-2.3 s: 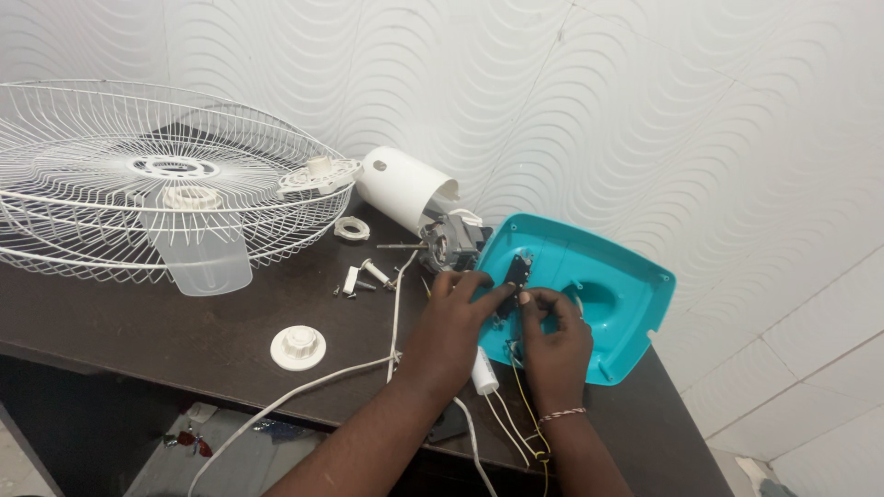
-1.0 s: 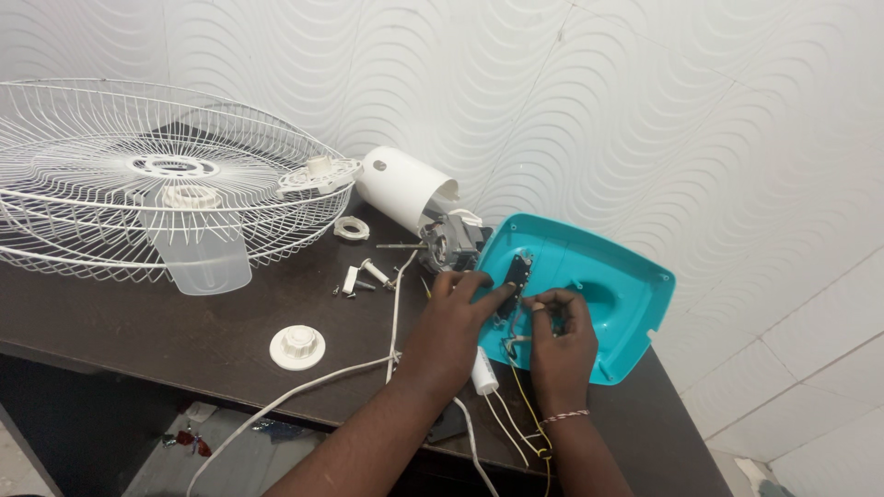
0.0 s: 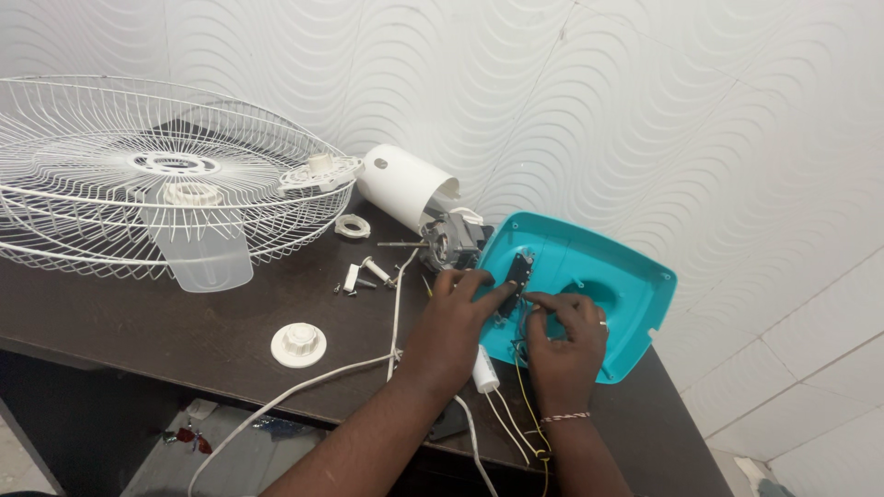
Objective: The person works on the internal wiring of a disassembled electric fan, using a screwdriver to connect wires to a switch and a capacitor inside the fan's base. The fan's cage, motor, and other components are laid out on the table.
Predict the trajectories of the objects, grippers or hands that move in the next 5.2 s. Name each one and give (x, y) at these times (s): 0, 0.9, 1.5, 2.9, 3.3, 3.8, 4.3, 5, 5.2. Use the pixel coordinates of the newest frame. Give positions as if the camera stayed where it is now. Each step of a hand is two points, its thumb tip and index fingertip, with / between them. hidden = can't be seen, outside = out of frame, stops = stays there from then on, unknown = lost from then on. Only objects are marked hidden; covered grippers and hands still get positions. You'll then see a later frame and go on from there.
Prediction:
left hand: (472, 321)/(510, 283) (478, 320)/(512, 286) (472, 321)/(508, 287) (510, 320)/(519, 295) (501, 310)/(503, 302) (502, 311)/(493, 303) (506, 314)/(500, 302) (500, 311)/(492, 307) (501, 310)/(493, 306)
right hand: (534, 310)/(529, 298) (540, 306)/(536, 297) (531, 303)/(532, 292) (521, 305)/(528, 301) (515, 310)/(513, 305) (510, 313)/(509, 306) stops

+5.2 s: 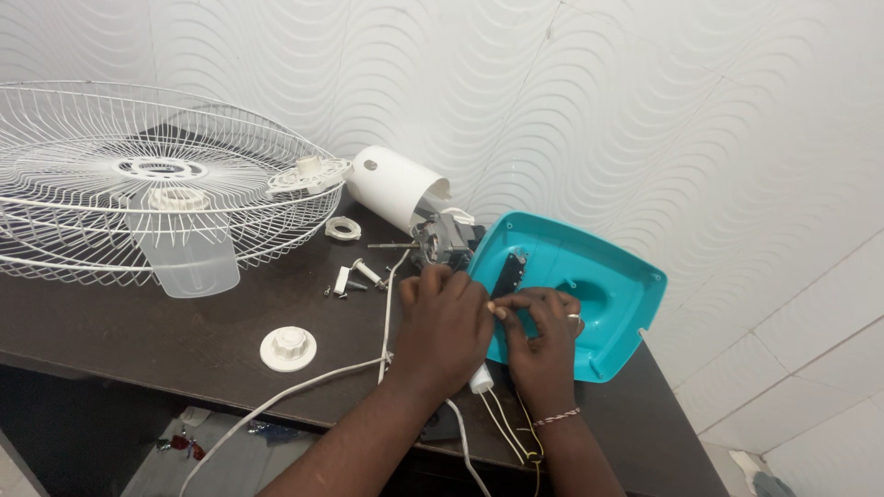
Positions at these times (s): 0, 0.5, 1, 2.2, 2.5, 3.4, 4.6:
left hand: (490, 309)/(481, 306) (492, 313)/(484, 303) (480, 310)/(474, 302) (491, 328)/(503, 282) (492, 329)/(504, 283) stops
right hand: (497, 312)/(499, 306) (498, 310)/(501, 306) (528, 299)/(529, 298) (521, 297)/(521, 295) (519, 295)/(521, 292) (523, 291)/(527, 283) (530, 291)/(528, 283)

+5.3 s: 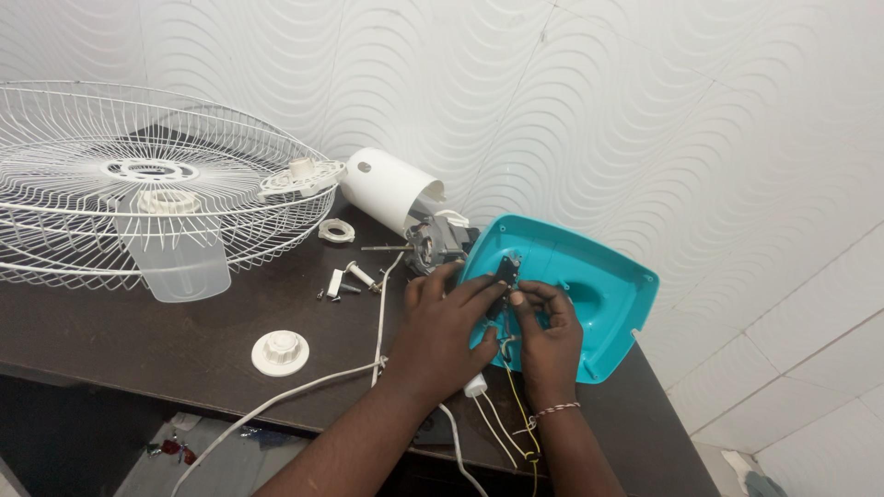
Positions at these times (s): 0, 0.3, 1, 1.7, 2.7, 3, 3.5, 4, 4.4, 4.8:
teal plastic fan base: (559, 295) (559, 295) (559, 295) (559, 295) (564, 305) (581, 317) (592, 325) stops
white cylindrical capacitor: (474, 385) (474, 385) (474, 385) (474, 385) (474, 385) (474, 385) (474, 385) (474, 385) (513, 414) (625, 339)
left hand: (492, 334)/(499, 284) (490, 334)/(500, 284) (481, 318)/(488, 290) (437, 286)/(447, 271) (494, 312)/(481, 250) (518, 343)/(510, 279) (527, 364)/(530, 302) (515, 350)/(513, 313) (504, 347)/(508, 325) (508, 345)/(499, 328)
right hand: (513, 295)/(519, 287) (522, 291)/(521, 287) (538, 304)/(538, 295) (560, 313)/(555, 301) (569, 327)/(586, 325) (595, 327)/(592, 325) (621, 332)/(609, 329) (510, 458)/(514, 411) (557, 428)/(543, 412) (632, 365)/(624, 361)

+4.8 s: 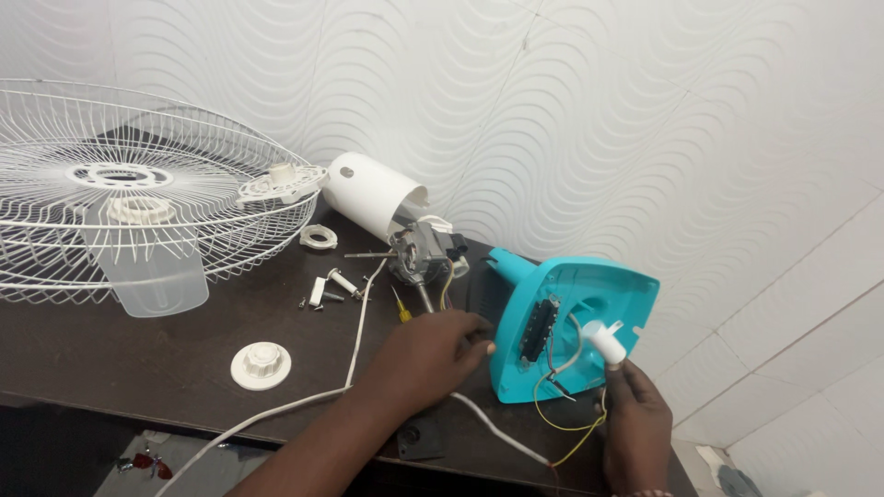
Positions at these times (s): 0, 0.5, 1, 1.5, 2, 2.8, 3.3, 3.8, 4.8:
teal plastic fan base: (570, 324) (572, 324) (572, 324) (572, 324) (572, 324) (541, 312) (529, 307) (533, 309) (539, 303)
white cylindrical capacitor: (605, 344) (592, 334) (588, 335) (587, 333) (600, 337) (577, 336) (561, 333) (546, 323) (541, 318)
white power cord: (472, 407) (440, 386) (457, 329) (505, 380) (534, 457) (505, 482) stops
left hand: (490, 349)/(481, 331) (423, 403)/(426, 386) (459, 334)/(448, 342) (526, 388)/(535, 392) (529, 488)/(514, 448) (465, 316)/(448, 300) (446, 314)/(431, 283) (446, 319)/(432, 287) (419, 298)/(416, 284)
right hand: (612, 366)/(604, 362) (604, 355)/(599, 352) (601, 358)/(597, 357) (600, 354)/(598, 355) (610, 354)/(603, 348) (593, 348)/(591, 341) (584, 344)/(590, 335) (566, 333)/(577, 326) (582, 340)/(578, 327)

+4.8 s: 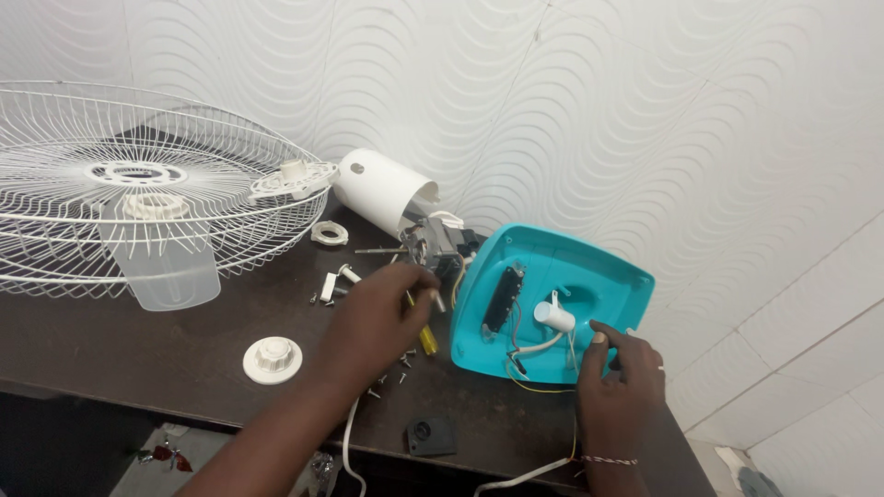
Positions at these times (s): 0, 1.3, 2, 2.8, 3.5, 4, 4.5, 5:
left hand: (433, 298)/(430, 284) (406, 364)/(414, 357) (497, 323)/(493, 312) (501, 293)/(491, 251) (503, 294)/(502, 273) stops
right hand: (598, 341)/(594, 327) (572, 347)/(568, 333) (521, 347)/(533, 331) (524, 300)/(530, 294) (531, 305)/(536, 297) (532, 300)/(537, 296) (524, 289)/(525, 286) (525, 287)/(524, 282)

